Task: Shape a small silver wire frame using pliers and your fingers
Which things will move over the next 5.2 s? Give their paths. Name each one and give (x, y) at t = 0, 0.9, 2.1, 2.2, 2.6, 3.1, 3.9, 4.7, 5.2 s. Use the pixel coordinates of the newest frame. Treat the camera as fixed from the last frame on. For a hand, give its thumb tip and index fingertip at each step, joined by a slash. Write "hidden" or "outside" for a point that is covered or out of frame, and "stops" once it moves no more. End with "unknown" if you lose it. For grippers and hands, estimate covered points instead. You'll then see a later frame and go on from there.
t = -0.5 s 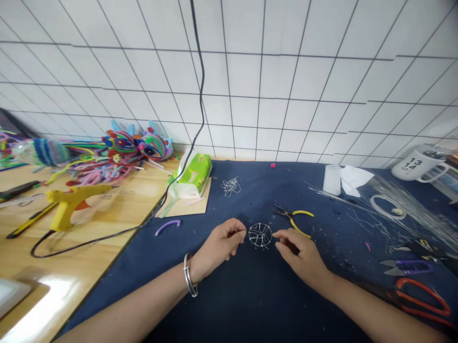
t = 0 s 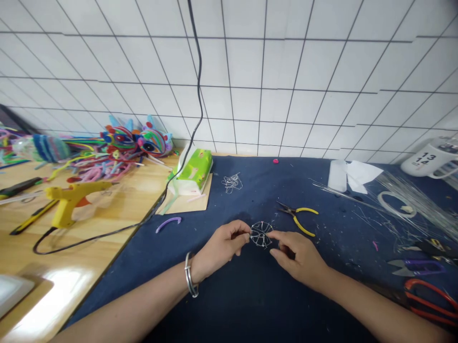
loose looped silver wire piece: (231, 182) (231, 182) (231, 182) (231, 182) (231, 182) (231, 182) (231, 182) (241, 194) (246, 195)
left hand: (250, 237)/(253, 237) (254, 241)/(260, 242) (251, 236)/(254, 234) (251, 236)/(253, 235) (250, 238)/(252, 236) (241, 234)/(248, 228) (224, 179)/(222, 183) (234, 199)/(234, 199) (235, 196)/(235, 197)
right hand: (275, 251)/(268, 236) (275, 257)/(266, 243) (277, 254)/(269, 243) (278, 253)/(270, 241) (285, 246)/(280, 240) (284, 238)/(281, 232) (283, 242)/(279, 241) (286, 241)/(281, 245) (284, 237)/(279, 239)

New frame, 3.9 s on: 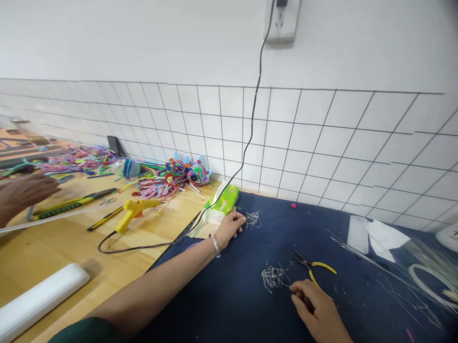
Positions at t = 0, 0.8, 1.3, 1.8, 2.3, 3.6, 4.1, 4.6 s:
loose looped silver wire piece: (253, 219) (259, 235) (264, 237) (267, 238) (265, 239) (253, 248) (250, 249) (247, 251)
left hand: (247, 218)/(245, 221) (253, 238)/(253, 238) (255, 236)/(254, 237) (258, 242)/(255, 242) (255, 245)/(251, 245) (245, 237)/(246, 242) (244, 236)/(246, 244) (241, 233)/(243, 241)
right hand: (296, 297)/(292, 295) (299, 297)/(294, 299) (298, 291)/(293, 292) (295, 271)/(290, 273) (275, 246)/(273, 239) (270, 252)/(268, 249) (268, 248)/(267, 236) (261, 238)/(260, 245)

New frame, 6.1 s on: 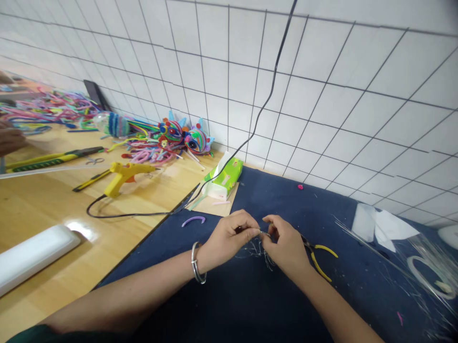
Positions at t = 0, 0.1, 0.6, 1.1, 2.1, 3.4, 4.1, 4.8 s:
loose looped silver wire piece: (255, 244) (260, 243) (260, 235) (257, 239) (251, 222) (251, 225) (252, 232) (257, 232)
left hand: (257, 231)/(258, 236) (259, 237)/(258, 241) (256, 230)/(255, 234) (257, 230)/(255, 234) (251, 220)/(249, 223) (250, 221)/(251, 225) (254, 226)/(255, 230) (258, 238)/(263, 243)
right hand: (266, 235)/(265, 222) (270, 233)/(265, 219) (258, 232)/(263, 213) (255, 237)/(260, 208) (289, 237)/(283, 240) (272, 248)/(270, 247) (268, 243)/(267, 245) (266, 241)/(265, 245)

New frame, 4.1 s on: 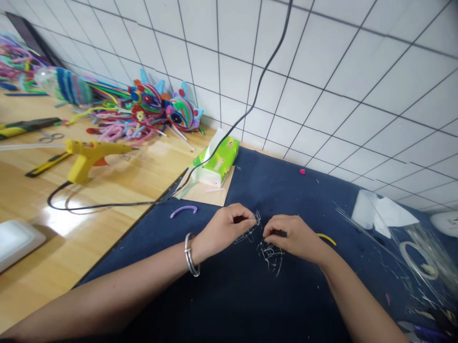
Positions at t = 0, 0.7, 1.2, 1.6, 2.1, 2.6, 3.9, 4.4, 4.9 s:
round silver wire frame: (270, 255) (261, 257) (264, 265) (273, 271) (272, 267) (275, 268) (281, 239) (285, 241) (282, 247)
loose looped silver wire piece: (251, 228) (257, 229) (258, 237) (261, 242) (258, 237) (256, 236) (264, 234) stops
left hand: (253, 221)/(255, 225) (258, 236)/(264, 242) (260, 246)/(258, 251) (260, 243)/(260, 248) (257, 235)/(257, 240) (257, 229)/(254, 234) (269, 250)/(274, 252) (270, 253)/(276, 250) (261, 250)/(268, 248)
right hand: (269, 239)/(267, 241) (267, 238)/(265, 243) (265, 244)/(264, 247) (272, 243)/(270, 247) (283, 269)/(281, 256) (287, 256)/(280, 256) (282, 250)/(277, 252) (282, 258)/(275, 248) (267, 281)/(265, 254)

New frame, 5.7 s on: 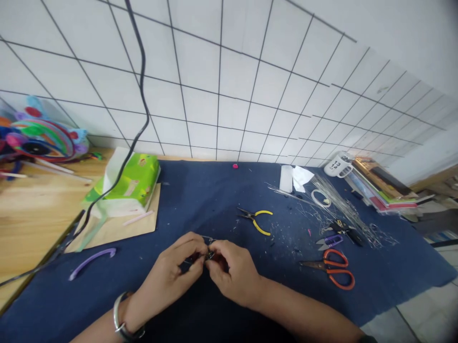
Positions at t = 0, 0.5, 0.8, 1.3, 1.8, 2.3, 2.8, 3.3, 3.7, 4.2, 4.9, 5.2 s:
round silver wire frame: (211, 253) (206, 250) (205, 250) (206, 254) (207, 254) (208, 252) (205, 249) (202, 248) (204, 248) (204, 247) (202, 245) (194, 243)
loose looped silver wire piece: (205, 243) (208, 244) (208, 244) (209, 248) (211, 248) (212, 246) (208, 243) (206, 242) (208, 242) (207, 241) (206, 239) (198, 236)
left hand: (203, 258)/(205, 260) (199, 246)/(197, 254) (198, 247)/(197, 254) (198, 251)/(200, 257) (201, 252)/(201, 259) (200, 250)/(200, 253) (195, 248)/(196, 251) (192, 247)/(194, 250) (194, 247)/(195, 251) (194, 248)/(194, 249) (192, 246)/(192, 247) (183, 240)/(185, 244)
right hand: (213, 263)/(209, 251) (291, 195)/(289, 195) (293, 192)/(295, 188) (295, 190)/(295, 187) (254, 225)/(251, 226) (302, 204)/(302, 200) (300, 202)/(300, 198) (261, 222)/(255, 222) (286, 201)/(286, 196) (286, 199)/(288, 193) (253, 224)/(251, 225) (242, 232)/(236, 232)

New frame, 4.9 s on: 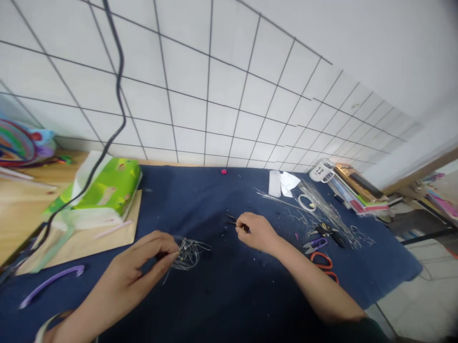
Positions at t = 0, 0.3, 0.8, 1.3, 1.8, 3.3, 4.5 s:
round silver wire frame: (186, 255) (177, 253) (169, 248) (167, 243) (173, 254) (181, 247) (182, 250)
loose looped silver wire piece: (190, 249) (181, 246) (173, 241) (170, 235) (177, 247) (179, 238) (182, 235)
left hand: (175, 257)/(174, 258) (164, 251)/(167, 255) (157, 246)/(159, 252) (154, 243)/(156, 248) (162, 251)/(165, 254) (175, 242)/(178, 244) (180, 243)/(185, 247)
right hand: (241, 230)/(238, 231) (229, 239)/(223, 239) (206, 294)/(202, 296) (206, 254)/(201, 243) (226, 219)/(222, 221) (189, 234)/(183, 239) (190, 237)/(178, 241)

